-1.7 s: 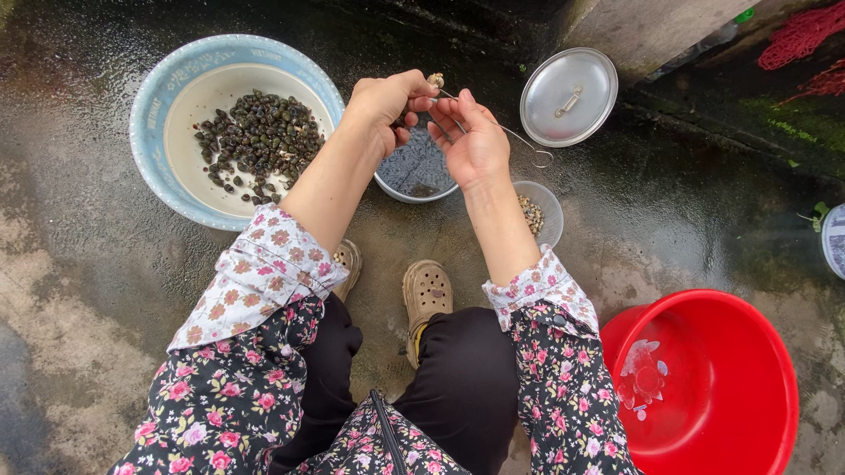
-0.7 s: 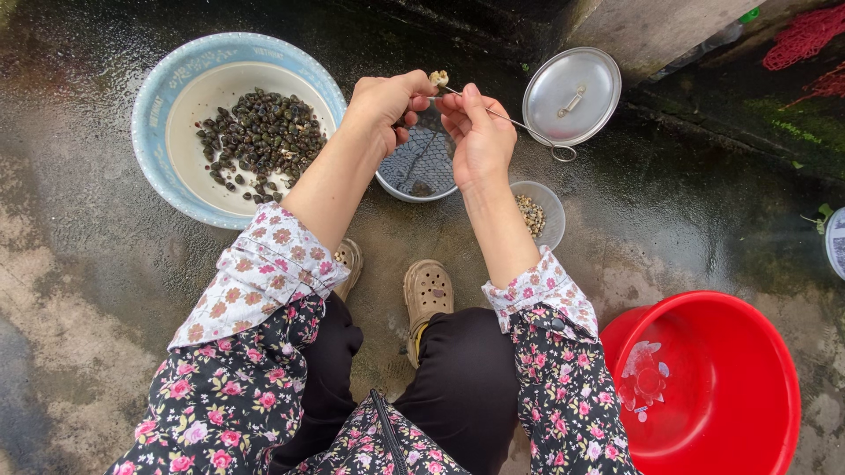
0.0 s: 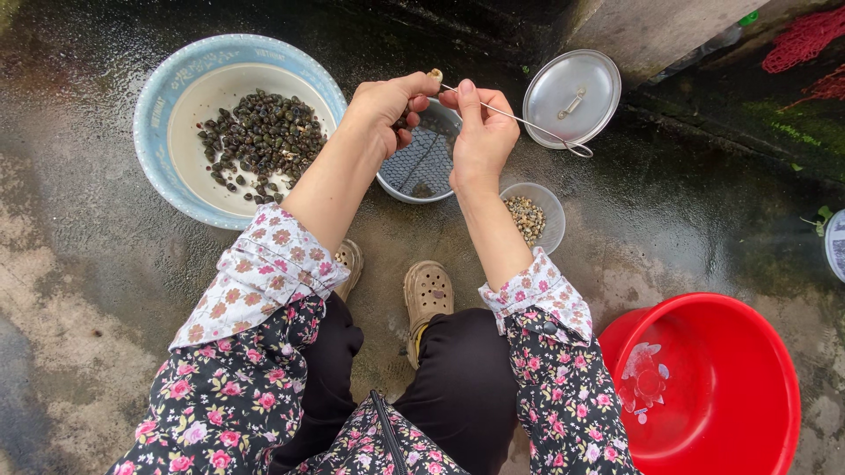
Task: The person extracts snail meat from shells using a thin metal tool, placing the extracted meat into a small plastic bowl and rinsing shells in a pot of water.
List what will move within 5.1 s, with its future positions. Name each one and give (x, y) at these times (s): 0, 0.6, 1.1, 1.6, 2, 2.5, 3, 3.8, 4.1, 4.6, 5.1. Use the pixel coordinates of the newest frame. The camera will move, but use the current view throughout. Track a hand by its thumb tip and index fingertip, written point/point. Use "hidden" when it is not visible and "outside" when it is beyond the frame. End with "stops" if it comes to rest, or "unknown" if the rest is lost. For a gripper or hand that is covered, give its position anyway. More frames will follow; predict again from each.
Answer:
thin metal pick with looped end: (516, 119) (514, 119) (516, 121) (514, 120) (514, 120) (516, 122) (514, 122) (501, 131) (499, 134) (489, 131) (485, 136)
clump of pale snail meat: (436, 77) (431, 79) (440, 78) (437, 80) (436, 81) (439, 82) (440, 86) (453, 99) (466, 112) (461, 108) (457, 119)
left hand: (433, 82)/(420, 96) (427, 84)/(422, 94) (431, 80)/(424, 92) (428, 90)/(417, 97) (427, 91)/(420, 99) (427, 93)/(422, 99) (434, 76)/(423, 88) (381, 149)/(380, 151) (369, 185)/(367, 186) (450, 103)/(455, 98) (450, 117)/(453, 115)
right hand: (468, 83)/(460, 93) (465, 83)/(457, 92) (470, 85)/(463, 94) (470, 85)/(463, 94) (470, 83)/(463, 92) (475, 85)/(468, 94) (475, 87)/(466, 95) (487, 107)/(479, 118) (498, 117)/(490, 129) (486, 118)/(481, 124) (481, 122)/(475, 129)

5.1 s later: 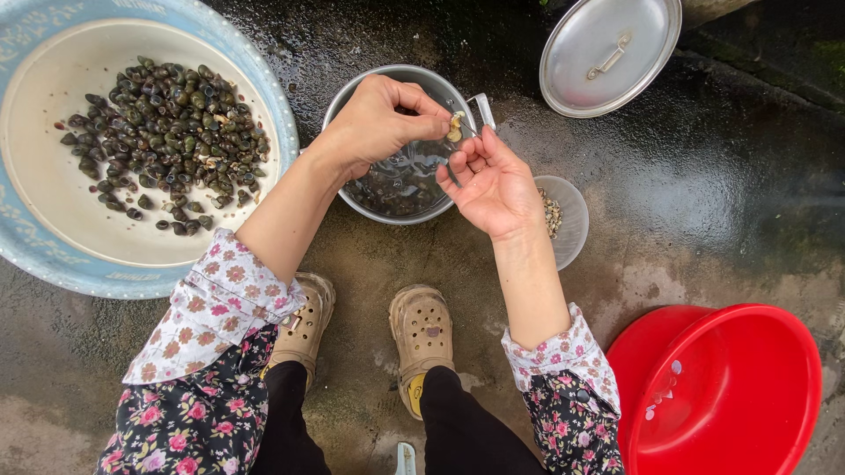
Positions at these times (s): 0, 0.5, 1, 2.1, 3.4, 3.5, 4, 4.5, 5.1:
thin metal pick with looped end: (495, 150) (497, 155) (496, 155) (501, 153) (633, 236) (570, 215) (541, 207) (518, 220) (529, 199)
small dark snail shells: hidden hidden hidden hidden (377, 166) (382, 165) (413, 159) (438, 163) (438, 159)
left hand: (445, 130)/(448, 123) (440, 135)/(449, 127) (447, 138)/(448, 130) (460, 143)/(455, 139) (393, 154)/(397, 151) (394, 159)/(396, 157) (416, 150)/(424, 144) (433, 160)/(439, 156) (430, 155)/(438, 149)
right hand: (490, 129)/(480, 140) (489, 128)/(478, 142) (485, 128)/(475, 142) (495, 127)/(486, 136) (599, 197)/(589, 204) (533, 188)/(523, 193) (497, 178)/(490, 183) (469, 178)/(471, 181) (483, 174)/(476, 180)

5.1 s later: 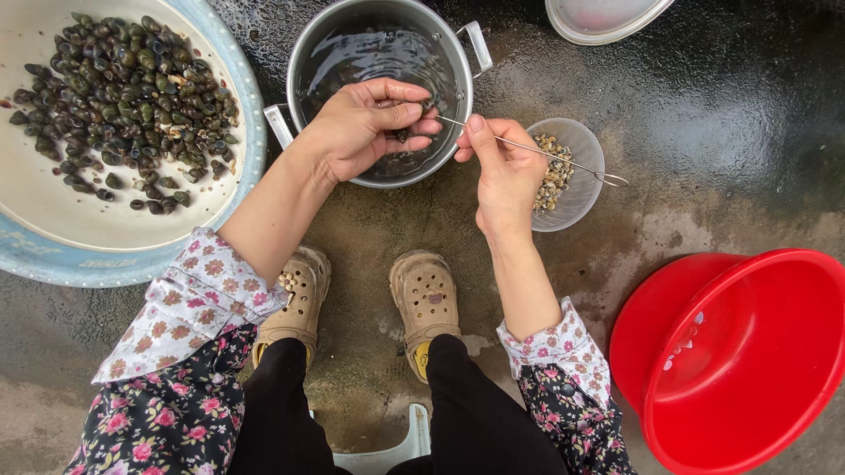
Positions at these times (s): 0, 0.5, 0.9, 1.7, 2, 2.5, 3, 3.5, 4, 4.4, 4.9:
thin metal pick with looped end: (531, 149) (525, 153) (518, 172) (535, 148) (534, 142) (519, 147) (619, 168) (657, 184) (537, 160) (519, 176) (510, 158)
small dark snail shells: (422, 108) (426, 110) (432, 114) (361, 102) hidden hidden hidden hidden (401, 114) (407, 117) (421, 110)
orange bit of snail meat: hidden hidden hidden (456, 96) (456, 98) (422, 112) hidden hidden hidden hidden hidden
left hand: (413, 104)/(422, 96) (415, 107)/(422, 99) (424, 112)/(429, 101) (367, 86)/(361, 107) (161, 77)/(137, 43) (423, 124)/(418, 101) (308, 110)/(307, 103) (174, 86)/(171, 73) (394, 96)/(403, 99) (401, 102)/(410, 105) (407, 96)/(419, 101)
right hand: (475, 122)/(468, 130) (463, 120)/(458, 127) (453, 123)/(454, 124) (497, 115)/(489, 114) (500, 116)/(489, 118) (465, 121)/(459, 121) (557, 137)/(553, 142) (602, 159)/(599, 168) (464, 127)/(459, 132) (445, 132)/(449, 134) (456, 133)/(448, 138)

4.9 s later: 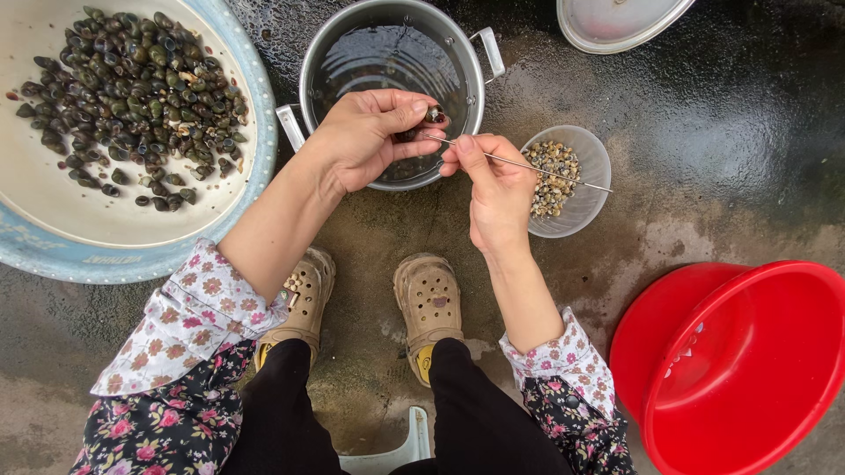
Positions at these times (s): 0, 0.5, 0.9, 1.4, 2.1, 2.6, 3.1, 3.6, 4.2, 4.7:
thin metal pick with looped end: (522, 165) (541, 165) (535, 177) (526, 174) (518, 169) (517, 167) (523, 176) (533, 173) (511, 202) (507, 209)
small dark snail shells: (433, 115) (432, 115) (433, 116) (423, 106) (407, 118) (426, 119) (425, 118) (424, 116) (433, 119) (424, 122)
left hand: (420, 100)/(431, 106) (416, 106)/(426, 107) (419, 106)/(429, 107) (408, 96)/(419, 97) (394, 110)/(406, 105) (412, 119)/(424, 111) (409, 115)/(420, 106) (407, 115)/(418, 106) (418, 117)/(426, 112) (419, 107)/(404, 136)
right hand: (468, 139)/(460, 143) (474, 135)/(468, 145) (465, 133)/(464, 139) (455, 143)/(454, 147) (453, 139)/(451, 139) (459, 138)/(454, 137) (460, 137)/(456, 139) (458, 136)/(457, 141) (449, 138)/(453, 138) (453, 141)/(455, 134)

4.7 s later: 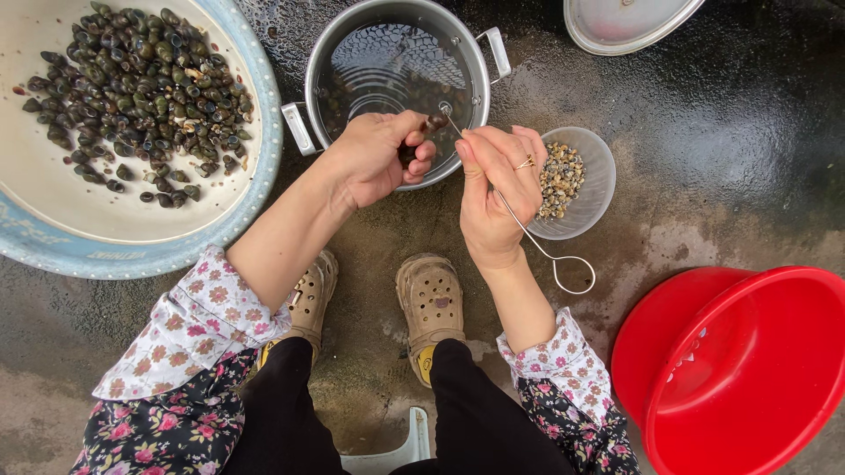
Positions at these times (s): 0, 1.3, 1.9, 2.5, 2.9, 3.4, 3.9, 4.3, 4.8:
thin metal pick with looped end: (514, 212) (532, 166) (526, 166) (522, 164) (527, 178) (526, 185) (517, 165) (526, 164) (532, 158)
small dark snail shells: (430, 124) hidden (414, 139) hidden hidden hidden hidden hidden hidden
whitish bit of snail meat: hidden (444, 110) (452, 115) (445, 121) (442, 121) (449, 120) (452, 114) (470, 105) (508, 109)
left hand: (426, 109)/(411, 137) (439, 122)/(439, 112) (436, 108)/(444, 109) (435, 116)/(439, 107) (433, 115)/(437, 106) (439, 117)/(443, 108) (451, 128)/(446, 120) (450, 145)/(446, 137) (230, 98)/(213, 90)
right hand: (460, 143)/(463, 136) (490, 136)/(479, 134) (493, 136)/(480, 129) (489, 138)/(478, 130) (478, 142)/(471, 136) (478, 140)/(472, 132) (493, 136)/(478, 129) (508, 133)/(492, 128) (531, 130)/(518, 138)

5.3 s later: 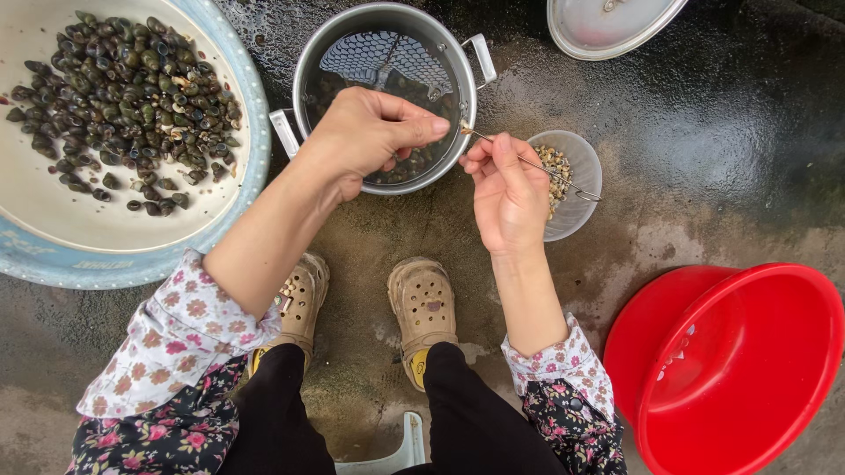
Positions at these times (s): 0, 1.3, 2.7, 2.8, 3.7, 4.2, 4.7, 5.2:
thin metal pick with looped end: (531, 164) (501, 163) (665, 205) (663, 200) (548, 172) (523, 185) (526, 181) (510, 188)
left hand: (442, 128)/(437, 128) (443, 137)/(447, 133) (219, 83)/(212, 70) (226, 79)/(218, 62) (403, 131)/(412, 121) (404, 124)/(410, 117) (346, 106)/(353, 102) (399, 132)/(409, 128)
right hand: (507, 141)/(492, 146) (493, 138)/(479, 149) (616, 169)/(610, 176) (613, 176)/(607, 184) (486, 150)/(481, 151) (459, 153)/(462, 154) (463, 151)/(459, 152) (447, 155)/(448, 155)

